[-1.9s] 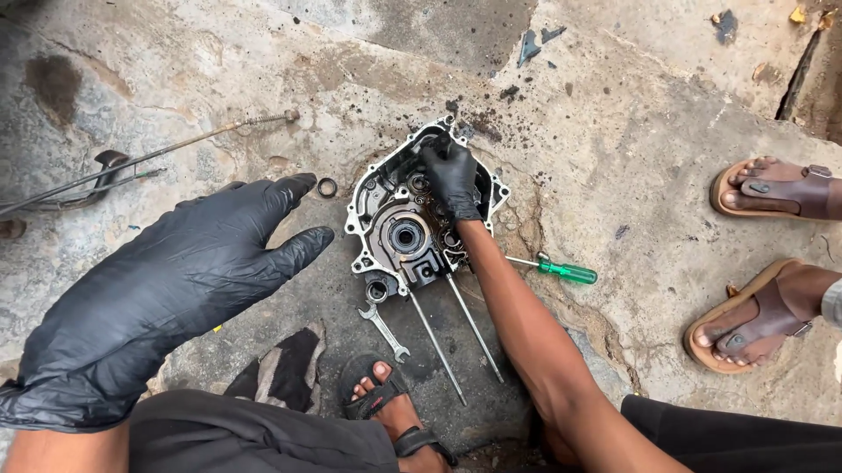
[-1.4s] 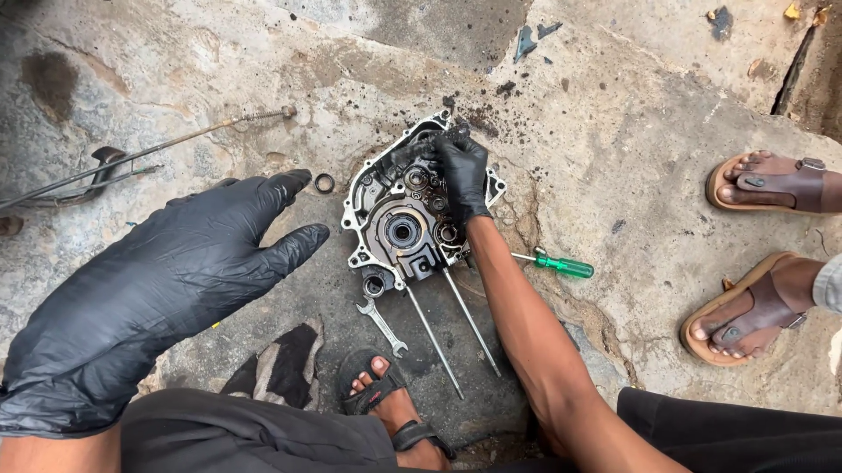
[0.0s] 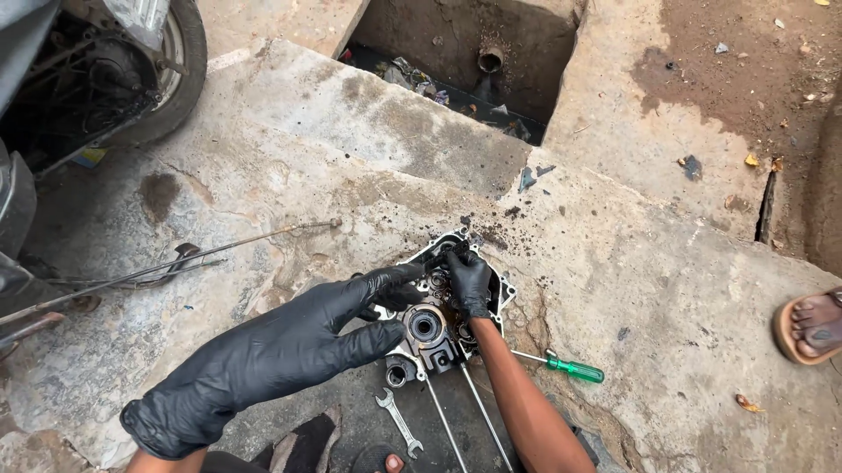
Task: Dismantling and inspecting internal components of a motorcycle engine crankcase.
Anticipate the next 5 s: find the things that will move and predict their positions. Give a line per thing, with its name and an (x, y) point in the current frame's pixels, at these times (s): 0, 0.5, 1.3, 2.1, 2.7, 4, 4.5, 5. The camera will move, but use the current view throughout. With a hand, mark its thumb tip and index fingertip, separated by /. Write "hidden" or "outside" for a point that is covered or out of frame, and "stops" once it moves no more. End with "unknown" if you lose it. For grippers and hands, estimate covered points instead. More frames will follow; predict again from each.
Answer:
open metal engine crankcase half: (438, 305) (446, 306) (444, 301) hidden hidden (472, 319) (486, 332) (490, 331)
left hand: (396, 327)/(413, 284) (413, 364)/(428, 297) (393, 330)/(372, 296) unknown

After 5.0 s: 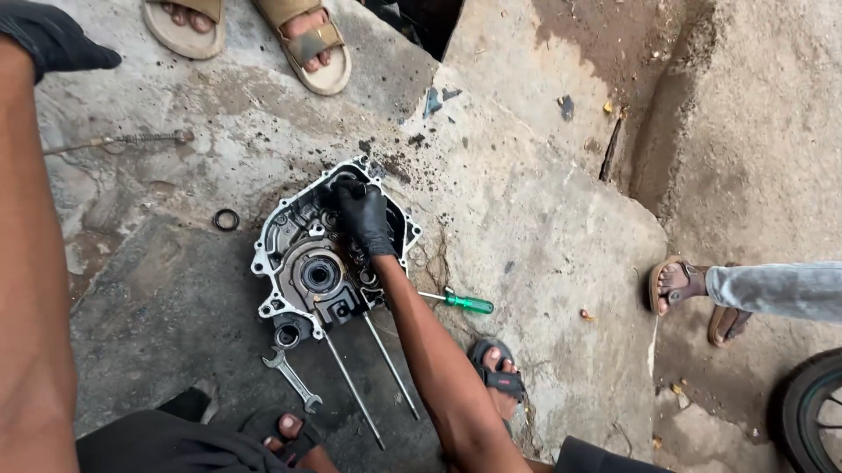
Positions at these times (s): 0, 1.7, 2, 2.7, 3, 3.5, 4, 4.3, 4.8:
open metal engine crankcase half: (333, 250) (346, 233) (343, 230) (347, 228) (348, 232) stops
right hand: (338, 190)/(340, 186) (367, 187)/(355, 180) (365, 189)/(356, 181) (425, 161)/(416, 149) (460, 138)/(453, 127) (367, 166)/(354, 144) (379, 153)/(375, 132) (374, 156)/(366, 140) (355, 125)/(357, 126)

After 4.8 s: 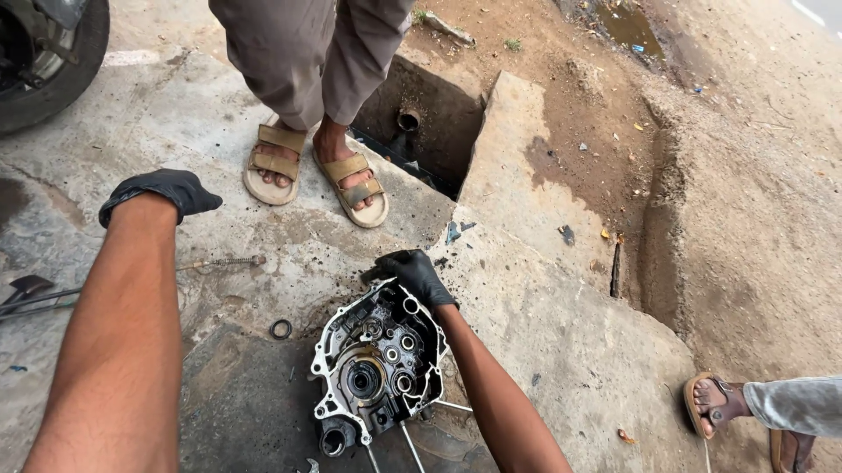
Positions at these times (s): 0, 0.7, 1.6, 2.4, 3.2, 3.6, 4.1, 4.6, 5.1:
right hand: (388, 261)/(390, 261) (377, 265)/(375, 264) (358, 269)/(361, 271) (354, 283)/(352, 285) (370, 333)/(367, 327) (354, 345)/(351, 330) (364, 331)/(358, 328) (381, 338)/(371, 348) (377, 331)/(366, 339)

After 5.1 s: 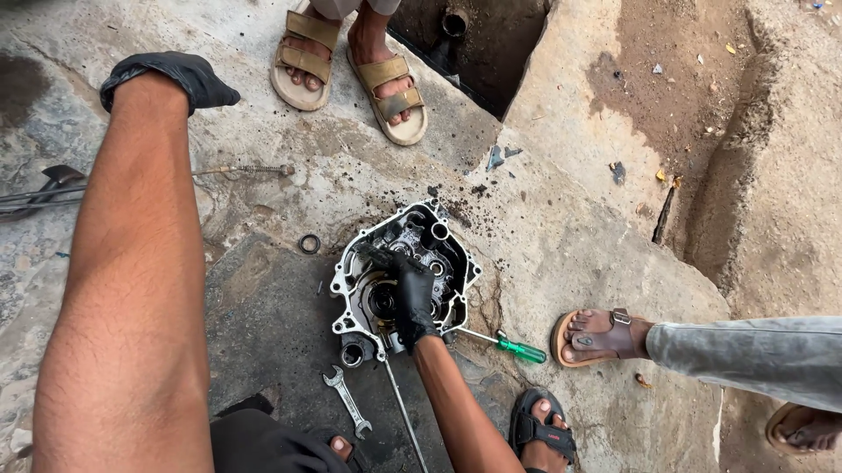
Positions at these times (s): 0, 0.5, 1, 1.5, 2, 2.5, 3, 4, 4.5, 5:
open metal engine crankcase half: (405, 277) (403, 278) (408, 276) (407, 272) (408, 276) (418, 276) (424, 275) (428, 271) stops
left hand: (237, 100)/(199, 82) (236, 103)/(200, 84) (234, 102)/(197, 86) (238, 101)/(199, 89) (238, 104)/(199, 89) (251, 109)/(218, 98) (257, 108)/(222, 94) (258, 104)/(226, 96) (257, 100)/(224, 92) (264, 102)/(229, 91)
right hand: (398, 253)/(386, 260) (391, 274)/(406, 280) (374, 266)/(371, 265) (358, 266)/(363, 267) (400, 270)/(401, 260) (399, 369)/(385, 349) (412, 361)/(389, 348) (425, 351)/(394, 347) (419, 357)/(416, 336) (421, 333)/(409, 322)

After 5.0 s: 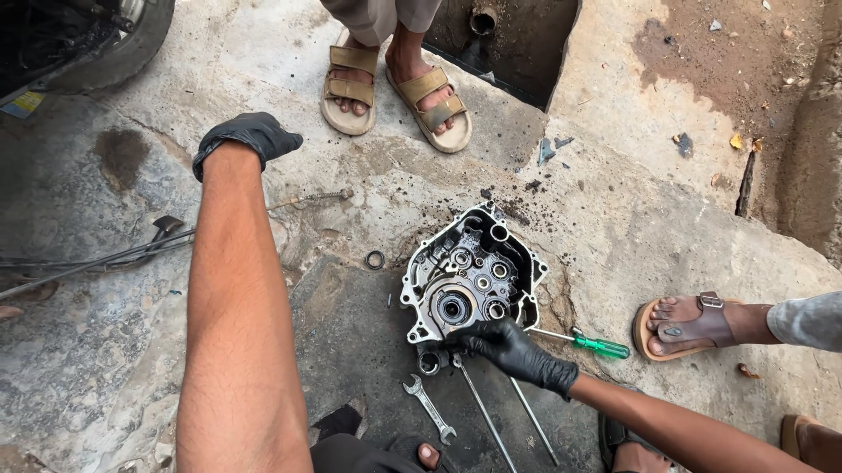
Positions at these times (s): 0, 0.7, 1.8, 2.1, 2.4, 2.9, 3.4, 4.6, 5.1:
open metal engine crankcase half: (472, 282) (473, 283) (467, 289) (464, 288) (460, 295) (460, 294) (470, 294) (462, 303) (465, 308)
left hand: (301, 144)/(273, 139) (298, 145)/(270, 139) (300, 146)/(273, 140) (299, 147)/(274, 140) (301, 147)/(276, 141) (303, 148)/(278, 140) (307, 149)/(283, 143) (318, 153)/(294, 147) (320, 157)/(296, 151)
right hand: (467, 348)/(454, 337) (456, 345)/(446, 339) (474, 336)/(445, 333) (455, 307)/(438, 289) (454, 316)/(428, 309) (499, 259)/(491, 247) (510, 272)/(496, 260) (500, 325)/(478, 289) (514, 305)/(490, 276)

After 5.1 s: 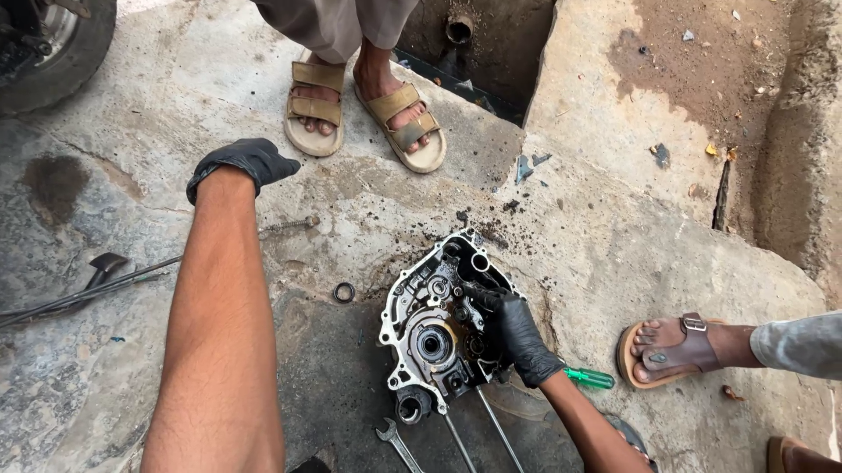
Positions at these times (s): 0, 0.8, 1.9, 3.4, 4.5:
left hand: (297, 168)/(272, 161) (296, 172)/(268, 158) (295, 163)/(263, 153) (286, 158)/(257, 152) (263, 156)/(233, 148)
right hand: (497, 312)/(473, 284) (479, 288)/(469, 268) (457, 243)/(467, 250) (479, 272)/(475, 252) (491, 286)/(478, 265)

